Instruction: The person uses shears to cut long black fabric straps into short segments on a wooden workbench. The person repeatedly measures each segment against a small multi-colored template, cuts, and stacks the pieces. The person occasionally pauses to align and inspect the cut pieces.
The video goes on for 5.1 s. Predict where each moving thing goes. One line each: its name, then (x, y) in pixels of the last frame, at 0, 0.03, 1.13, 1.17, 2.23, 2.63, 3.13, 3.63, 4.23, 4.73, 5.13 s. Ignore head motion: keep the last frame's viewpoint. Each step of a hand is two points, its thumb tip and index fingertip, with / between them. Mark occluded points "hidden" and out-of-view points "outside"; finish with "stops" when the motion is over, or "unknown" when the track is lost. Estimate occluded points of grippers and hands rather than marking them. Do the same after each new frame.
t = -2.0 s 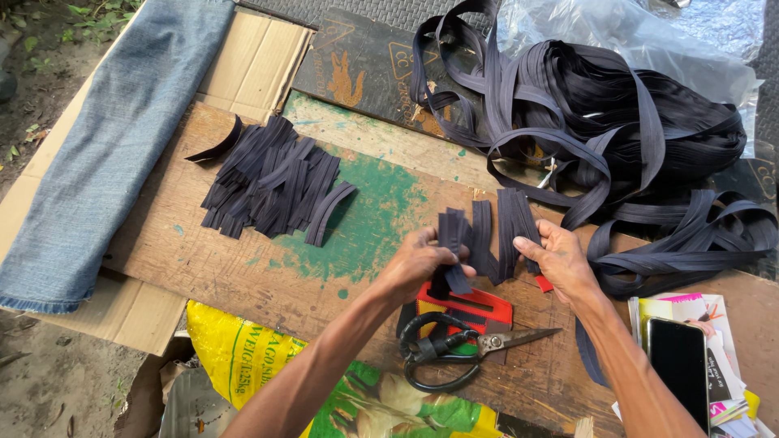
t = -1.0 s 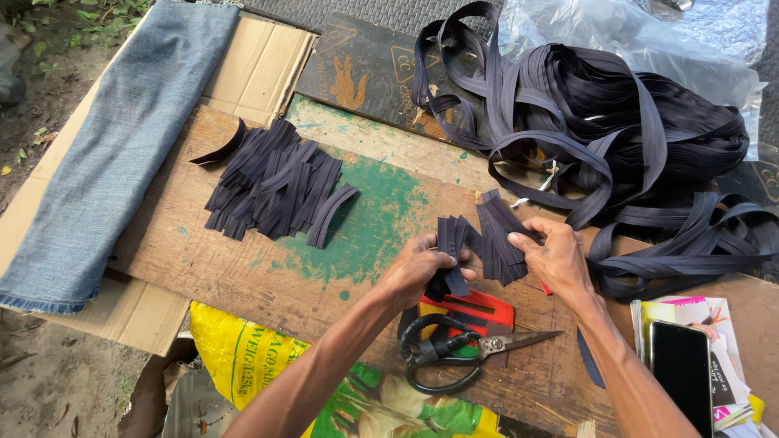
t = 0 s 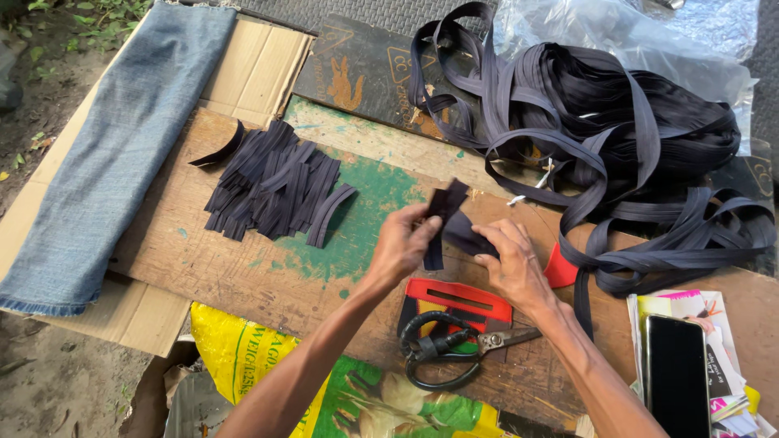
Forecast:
black-handled metal shears: (472, 344) (472, 344) (478, 348) (479, 344) (457, 250) (470, 230) (444, 228) (450, 235) (453, 236) (453, 237) (413, 226)
long black fabric strap: (609, 264) (609, 264) (583, 307) (581, 306) (547, 297) (552, 301) (516, 298) (514, 299) (513, 298) (513, 299) (511, 279)
small bundle of short black strap pieces: (441, 217) (447, 216) (485, 234) stops
fanned bunch of short black strap pieces: (470, 237) (470, 238) (487, 255) stops
left hand: (436, 224)/(443, 219) (439, 224)/(448, 216) (445, 369)/(434, 354) (445, 367)/(432, 353) (484, 286)/(470, 282) (486, 288)/(468, 264) (429, 270)/(421, 253) (431, 265)/(421, 254) (425, 269)/(423, 256) (424, 269)/(421, 257) (435, 269)/(416, 270)
right hand: (479, 261)/(483, 225) (480, 262)/(482, 225) (587, 339)/(575, 321) (589, 340)/(575, 322) (531, 300)/(536, 297) (511, 314)/(525, 283) (512, 300)/(516, 304) (511, 298)/(513, 300) (510, 297)/(512, 298) (509, 298)/(512, 300) (509, 281)/(509, 278)

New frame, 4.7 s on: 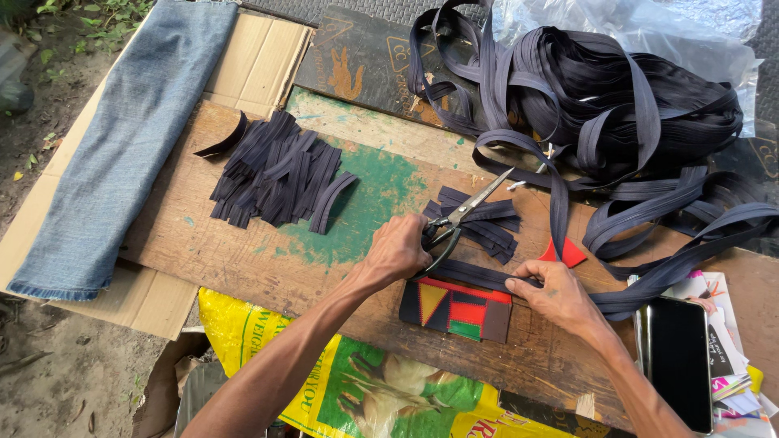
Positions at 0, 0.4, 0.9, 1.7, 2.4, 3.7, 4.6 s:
black-handled metal shears: (452, 220) (409, 205) (471, 332) (474, 327) (447, 205) (438, 202) (480, 331)
long black fabric strap: (514, 283) (513, 265) (513, 251) (520, 252) (518, 280) (510, 269) (519, 256)
left hand: (424, 254)/(421, 242) (433, 249)/(415, 252) (470, 397)/(473, 374) (490, 375)/(473, 379) (442, 256)/(434, 240) (426, 230)/(427, 224) (477, 390)/(481, 369)
right hand: (510, 283)/(514, 285) (510, 265)/(511, 263) (514, 256)/(510, 255) (515, 259)/(512, 257) (514, 282)/(518, 281) (510, 273)/(509, 272) (519, 263)/(516, 261)

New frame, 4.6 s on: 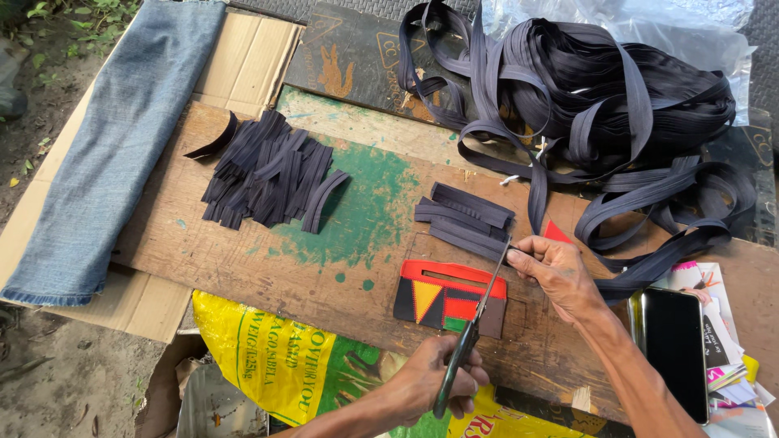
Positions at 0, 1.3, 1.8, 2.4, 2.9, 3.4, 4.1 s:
black-handled metal shears: (473, 326) (439, 203) (434, 210) (435, 212) (453, 344) (473, 327) (471, 325)
long black fabric strap: (511, 251) (509, 277) (504, 277) (502, 272) (512, 246) (514, 250) (526, 253)
left hand: (471, 385)/(475, 364) (429, 251)/(424, 237) (413, 248)/(416, 239) (415, 250)/(417, 237) (450, 411)/(457, 378) (471, 389)/(476, 362) (487, 379)/(470, 389)
right hand: (511, 257)/(508, 255) (507, 277)/(511, 280) (501, 276)/(507, 277) (501, 273)/(505, 274) (514, 250)/(512, 248) (511, 255)/(509, 255) (515, 256)/(514, 256)

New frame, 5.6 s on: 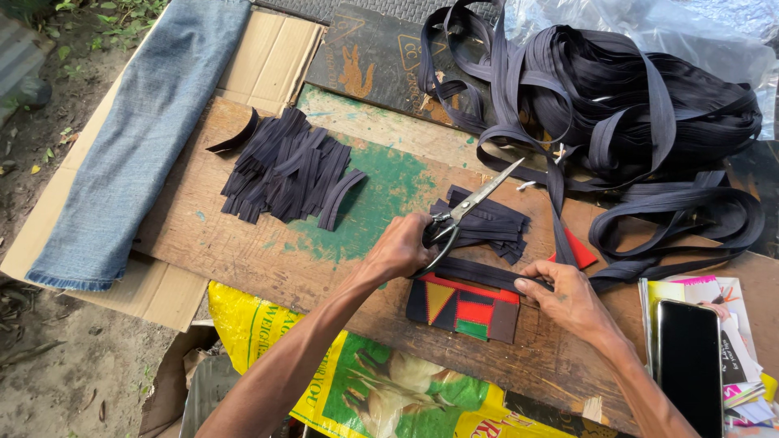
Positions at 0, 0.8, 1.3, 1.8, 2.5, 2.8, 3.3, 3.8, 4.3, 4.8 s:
black-handled metal shears: (454, 218) (455, 219) (436, 238) (487, 333) (490, 333) (484, 343) (464, 233) (447, 207) (448, 213) (450, 215)
long black fabric strap: (520, 282) (519, 281) (527, 257) (530, 255) (534, 256) (592, 241) (532, 271) (524, 278) stops
left hand: (434, 249)/(433, 236) (431, 252)/(432, 241) (440, 306)/(448, 280) (483, 397)/(488, 369) (501, 387)/(492, 372) (494, 397)/(479, 393) (494, 276)/(471, 261) (439, 251)/(427, 243) (430, 245)/(427, 239) (429, 251)/(429, 242)
right hand: (519, 283)/(523, 285) (517, 281)/(521, 279) (525, 258)/(525, 258) (529, 262)/(527, 261) (529, 262)/(526, 260) (609, 239)/(617, 231) (530, 278)/(525, 257) (522, 278)/(525, 279) stops

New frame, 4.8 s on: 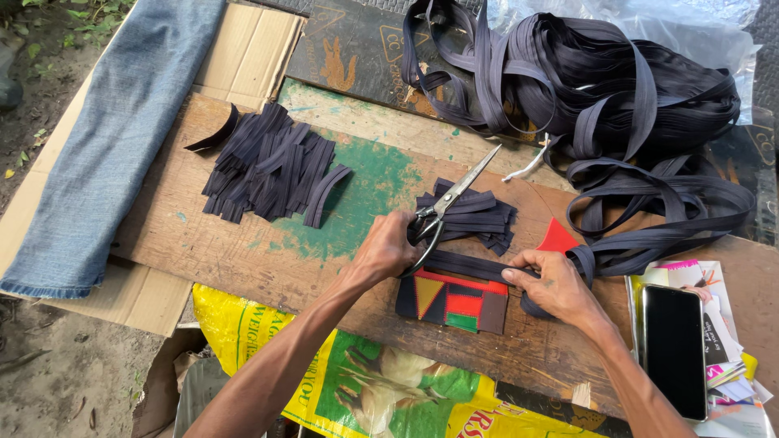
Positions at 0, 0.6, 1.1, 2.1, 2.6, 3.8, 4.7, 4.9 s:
black-handled metal shears: (438, 209) (444, 321) (474, 326) (487, 214) (436, 205) (416, 180) (476, 323) (476, 323)
long black fabric strap: (509, 273) (513, 245) (517, 248) (520, 272) (511, 275) (511, 253) stops
left hand: (417, 246)/(418, 237) (442, 385)/(455, 354) (473, 388)/(474, 362) (502, 275)/(479, 259) (419, 241)/(416, 230) (418, 223)/(412, 225) (473, 385)/(478, 358) (478, 384)/(478, 359)
right hand: (506, 273)/(510, 273) (516, 249)/(512, 246) (517, 253)/(511, 249) (511, 283)/(514, 256) (509, 277)/(513, 278) (509, 258)/(508, 255) stops

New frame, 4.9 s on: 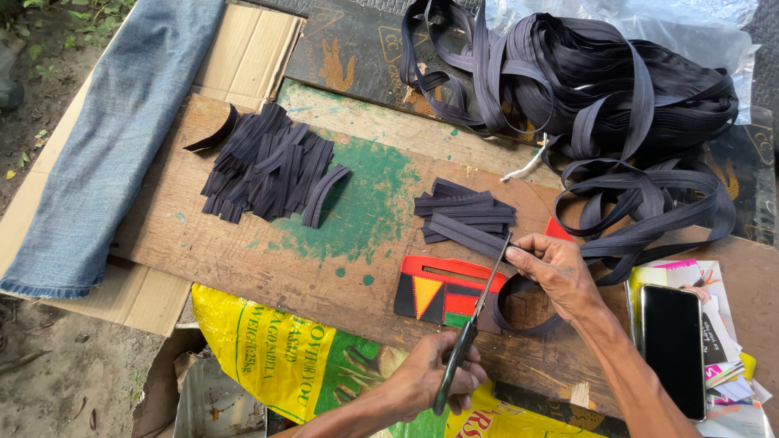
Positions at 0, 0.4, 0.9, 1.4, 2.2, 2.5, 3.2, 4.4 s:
black-handled metal shears: (472, 322) (471, 325) (462, 239) (355, 177) (432, 199) (433, 203) stops
long black fabric strap: (511, 248) (512, 249) (514, 279) (529, 227) (510, 274) stops
left hand: (474, 383)/(475, 358) (481, 377)/(471, 364) (487, 299)/(465, 281) (394, 227)/(372, 217) (419, 252)/(411, 235) (413, 241)/(413, 231) stops
right hand: (510, 254)/(506, 254) (509, 254)/(507, 255) (504, 291)/(506, 258) (625, 242)/(625, 221) (508, 277)/(513, 277) (507, 277)/(511, 277) stops

